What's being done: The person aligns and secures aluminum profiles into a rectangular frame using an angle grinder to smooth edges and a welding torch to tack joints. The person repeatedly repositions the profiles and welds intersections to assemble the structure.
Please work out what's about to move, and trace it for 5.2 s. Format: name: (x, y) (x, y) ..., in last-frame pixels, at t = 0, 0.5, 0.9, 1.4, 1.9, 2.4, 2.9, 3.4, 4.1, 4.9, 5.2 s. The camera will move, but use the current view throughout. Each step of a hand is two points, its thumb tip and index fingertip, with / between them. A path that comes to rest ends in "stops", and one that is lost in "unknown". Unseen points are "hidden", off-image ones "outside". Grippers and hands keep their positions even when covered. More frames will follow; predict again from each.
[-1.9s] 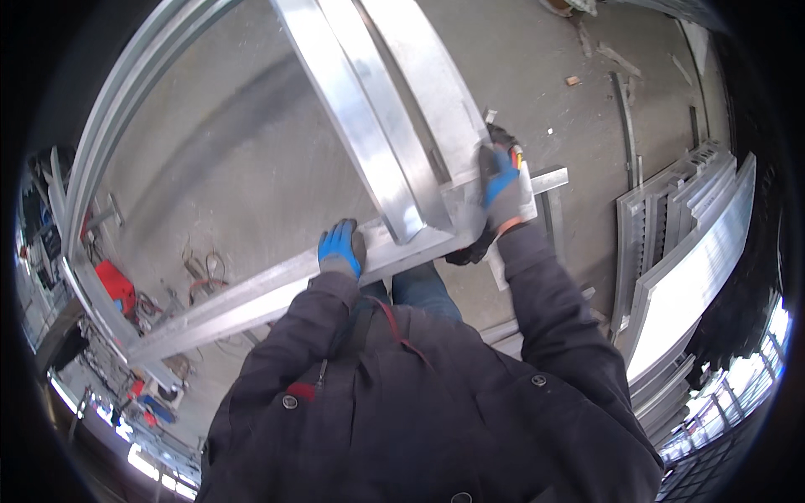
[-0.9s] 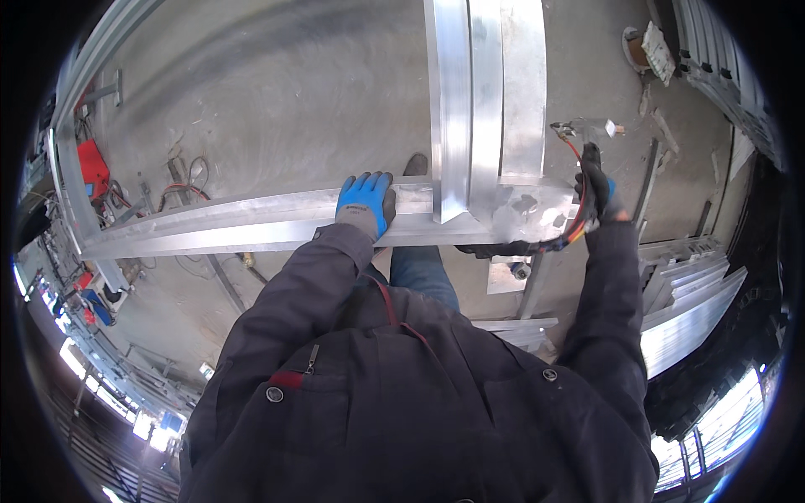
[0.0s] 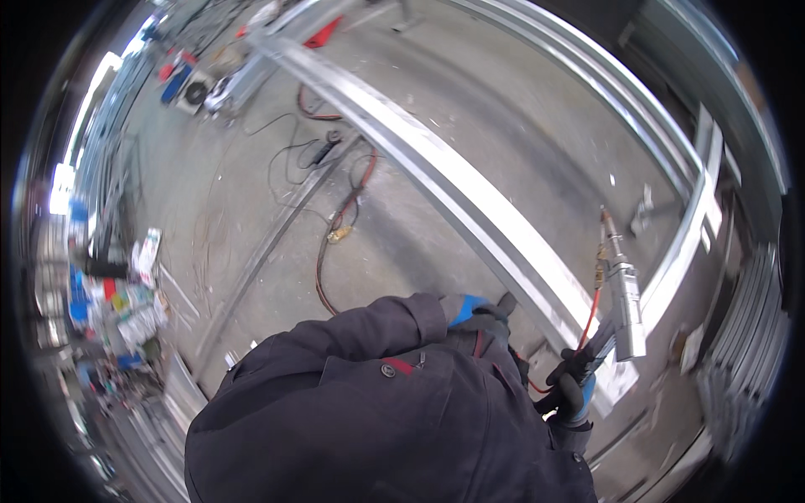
silver handheld welding torch with cable: (625, 308) (409, 204) (321, 187) (291, 85) (304, 33) (314, 31) (325, 28) (355, 39) (352, 61) (355, 69) (355, 69)
left hand: (492, 323)/(500, 313) (408, 266)/(424, 249) (297, 209)/(324, 196) (242, 159)/(259, 157) (226, 120)/(232, 120) (234, 99)/(238, 99) (234, 84)/(239, 86) (233, 83)/(237, 88) (247, 49)/(251, 49) (267, 28)/(268, 27) (267, 26)/(269, 26)
right hand: (565, 381)/(568, 352) (422, 281)/(421, 267) (319, 225)/(328, 214) (256, 123)/(268, 121) (268, 54)/(278, 59) (267, 47)/(280, 51) (280, 39)/(293, 46) (320, 40)/(324, 42) (325, 52)/(333, 59) (292, 22)/(296, 27) (280, 20)/(284, 26)

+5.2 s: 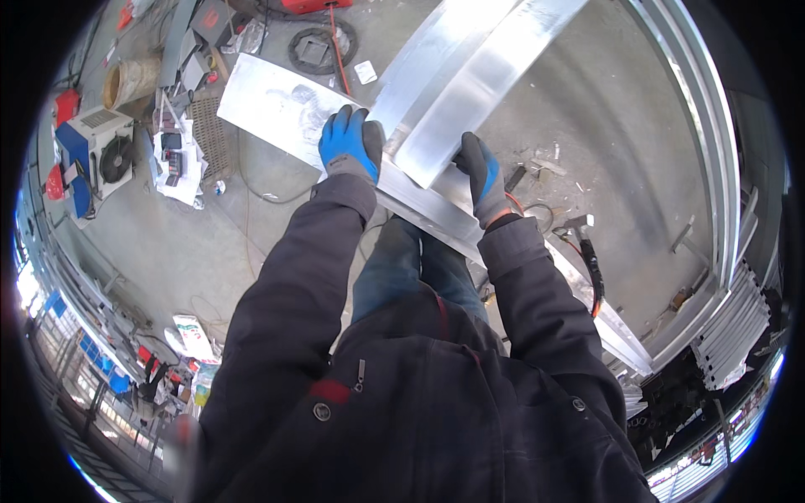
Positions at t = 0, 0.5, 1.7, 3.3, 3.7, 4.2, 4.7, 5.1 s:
short aluminum profile: (503, 60) (493, 79) (658, 36) (595, 91) (558, 35) (530, 29) (488, 67) (488, 62)
left hand: (374, 127)/(365, 110) (373, 128)/(362, 109) (463, 152)/(480, 140) (394, 119)/(375, 99) (386, 121)/(366, 101) (381, 122)/(367, 98) stops
right hand: (462, 136)/(453, 135) (434, 136)/(429, 145) (447, 295)/(443, 281) (548, 246)/(517, 244) (502, 161)/(477, 168) (473, 130)/(456, 140) (460, 115)/(442, 120) (452, 106)/(448, 111)

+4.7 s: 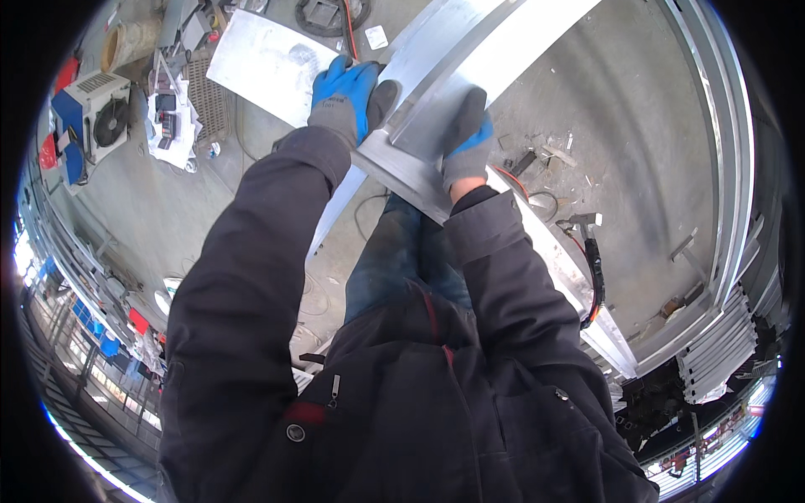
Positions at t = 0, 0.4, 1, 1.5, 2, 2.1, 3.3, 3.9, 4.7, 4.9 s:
short aluminum profile: (516, 44) (510, 38) (500, 54) (492, 65) (479, 69) (468, 72) (447, 85) (445, 85) stops
right hand: (481, 93)/(459, 95) (472, 81)/(466, 86) (486, 75)/(458, 80) (481, 77)/(460, 78) (482, 82)/(464, 75) (462, 83)/(459, 85) (468, 76)/(458, 78) (472, 73)/(458, 82) (470, 79)/(460, 78) (453, 82)/(459, 82)

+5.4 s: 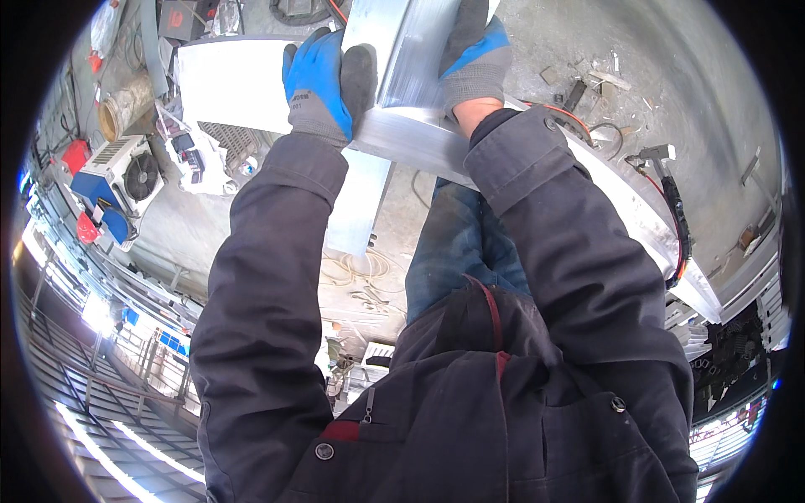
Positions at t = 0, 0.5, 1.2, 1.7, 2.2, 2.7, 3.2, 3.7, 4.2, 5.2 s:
short aluminum profile: (430, 31) (432, 27) (436, 19) hidden hidden hidden hidden hidden outside (424, 32)
left hand: (363, 56)/(347, 33) (368, 56)/(350, 33) (365, 54)/(348, 26) (388, 63)/(338, 22) (440, 97)/(351, 11) (454, 80)/(359, 12) (451, 81)/(358, 11) (453, 77)/(360, 9) (428, 76)/(365, 13) (344, 56)/(335, 31)
right hand: (472, 17)/(452, 12) (447, 14)/(458, 18) (443, 25)/(463, 20) (457, 6)/(458, 18) (472, 1)/(447, 15) (480, 2)/(458, 19) unknown

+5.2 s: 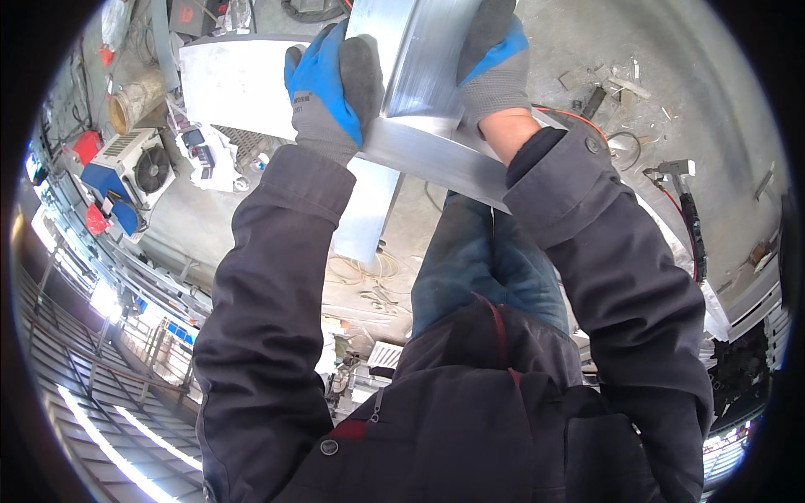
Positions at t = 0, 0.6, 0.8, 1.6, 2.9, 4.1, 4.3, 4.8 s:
silver handheld welding torch with cable: (675, 171) (675, 171) (675, 171) (675, 171) (667, 166) hidden (732, 165) (626, 98)
short aluminum profile: (438, 31) (439, 30) (442, 24) (445, 38) (482, 26) (485, 37) (477, 52) (495, 46)
left hand: (349, 57)/(341, 29) (297, 47)/(352, 26) (295, 43)/(326, 22) unknown
right hand: (465, 19)/(474, 15) (468, 34)/(479, 23) (472, 34)/(484, 23) (474, 49)/(485, 29) (672, 184)/(668, 179) (736, 291)/(728, 259) (713, 228)/(698, 192) (653, 160)/(625, 125)

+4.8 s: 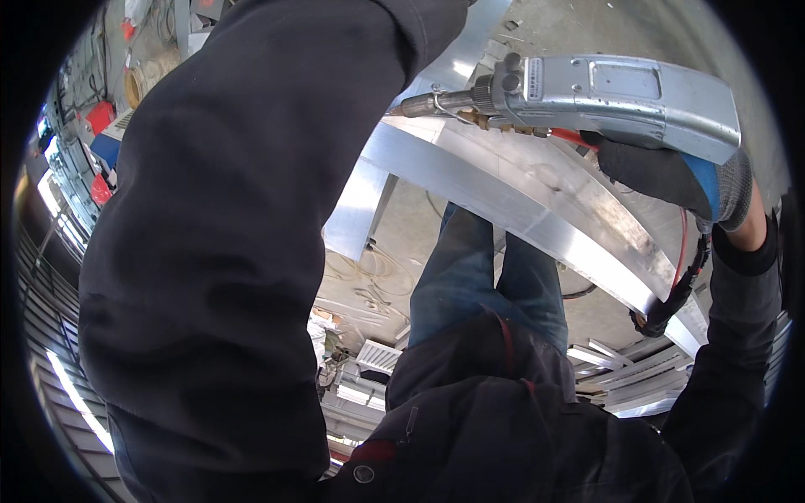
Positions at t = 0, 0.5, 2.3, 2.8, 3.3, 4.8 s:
silver handheld welding torch with cable: (604, 98) (595, 99) (584, 98) (588, 106) (591, 111) (602, 126)
short aluminum profile: (468, 44) (473, 50) hidden (465, 56) (463, 58) (450, 63)
right hand: (630, 165)/(604, 127) (605, 157)/(576, 119) (605, 150)/(567, 120) (619, 161)/(589, 128) (625, 165)/(598, 132) (637, 170)/(616, 140)

